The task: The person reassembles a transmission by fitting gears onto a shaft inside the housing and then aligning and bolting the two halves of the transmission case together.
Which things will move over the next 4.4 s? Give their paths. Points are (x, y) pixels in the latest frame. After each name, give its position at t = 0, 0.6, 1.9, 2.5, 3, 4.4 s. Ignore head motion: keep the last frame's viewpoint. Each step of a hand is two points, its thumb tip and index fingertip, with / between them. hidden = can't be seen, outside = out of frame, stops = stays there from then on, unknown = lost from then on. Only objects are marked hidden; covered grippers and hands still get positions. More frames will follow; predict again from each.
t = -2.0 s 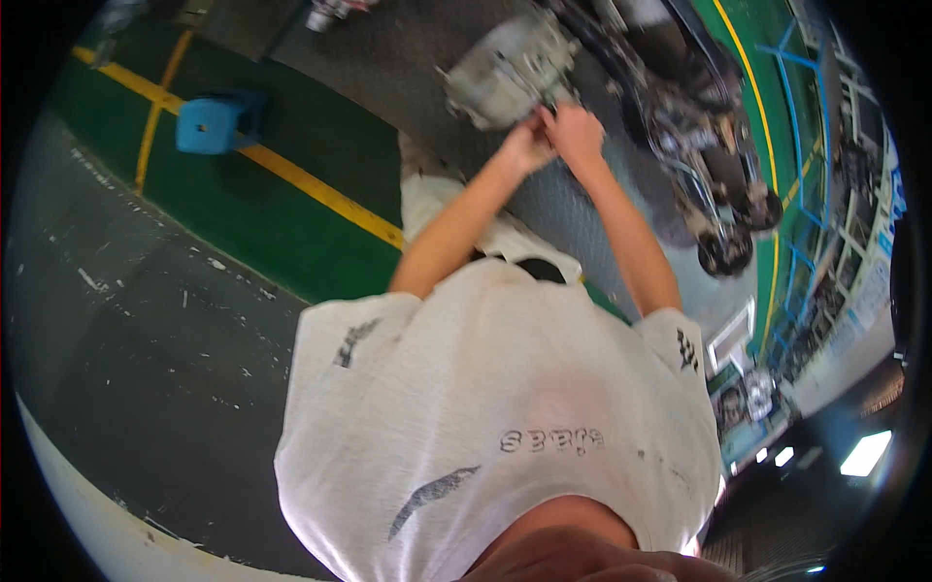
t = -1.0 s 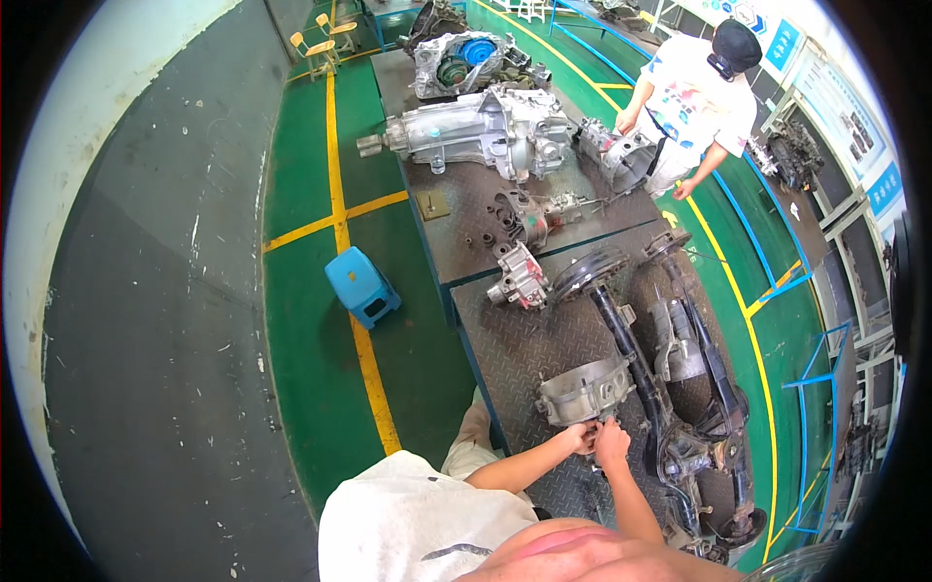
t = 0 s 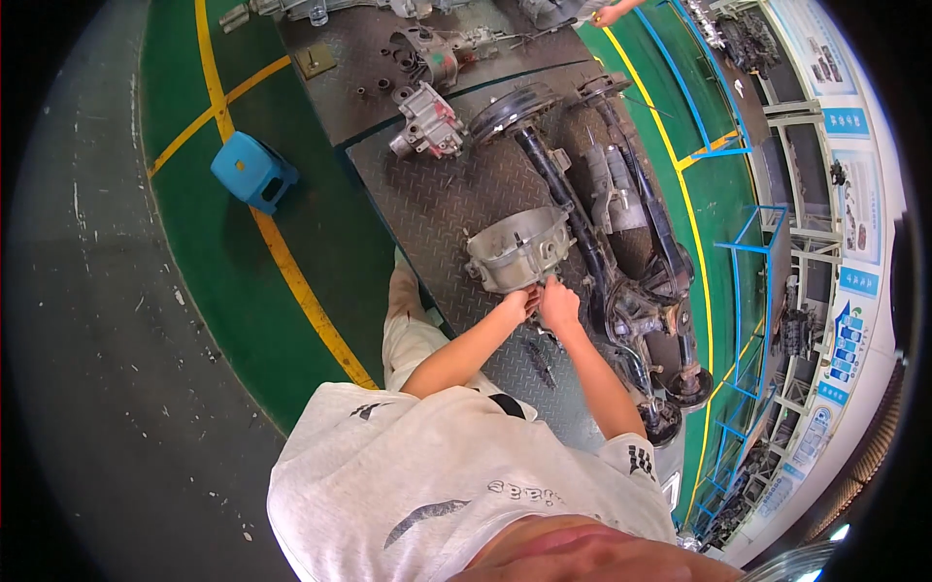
left hand: (536, 278)/(540, 282) (535, 279)/(539, 284) (525, 279)/(529, 283) (525, 315)/(533, 320) (529, 315)/(532, 319) (533, 314)/(537, 317)
right hand: (540, 287)/(551, 284) (541, 285)/(553, 285) (541, 287)/(551, 285) (539, 322)/(548, 323) stops

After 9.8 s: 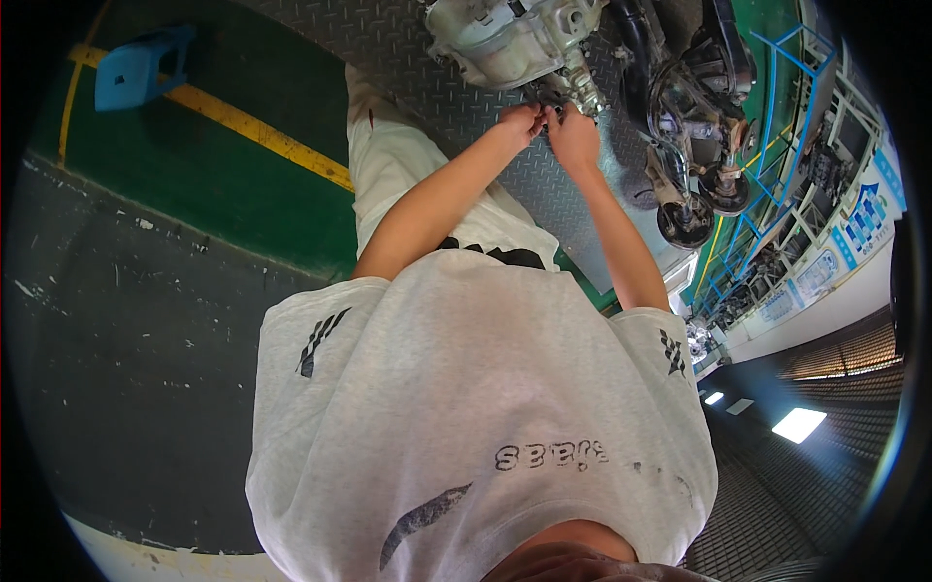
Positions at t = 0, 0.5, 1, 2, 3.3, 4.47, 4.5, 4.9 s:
right hand: (554, 104)/(562, 123) (551, 105)/(560, 125) (551, 106)/(566, 121) (547, 108)/(564, 119) (547, 103)/(558, 120) (591, 76)/(605, 85) stops

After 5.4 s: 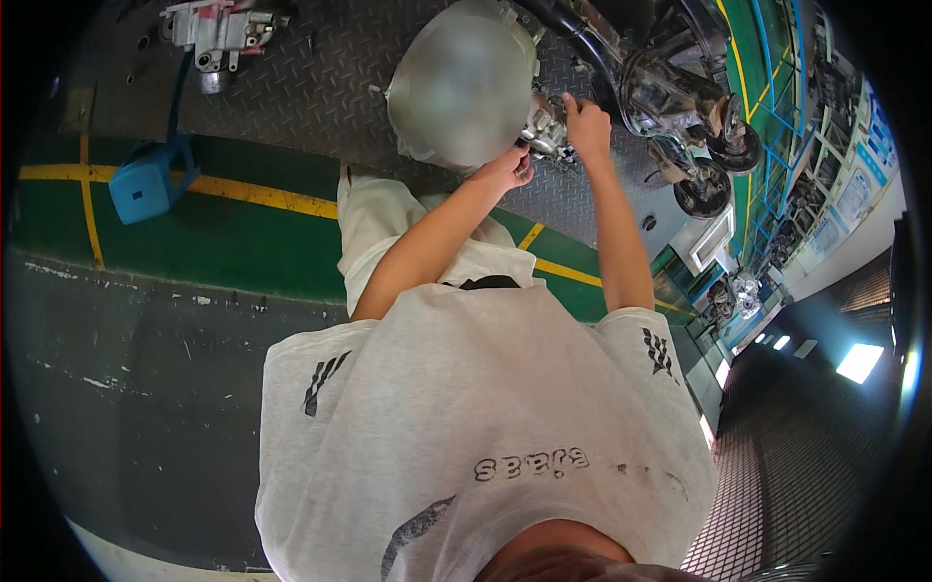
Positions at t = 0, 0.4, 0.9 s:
left hand: (525, 144)/(523, 148) (518, 149)/(523, 152) (510, 128)/(513, 134)

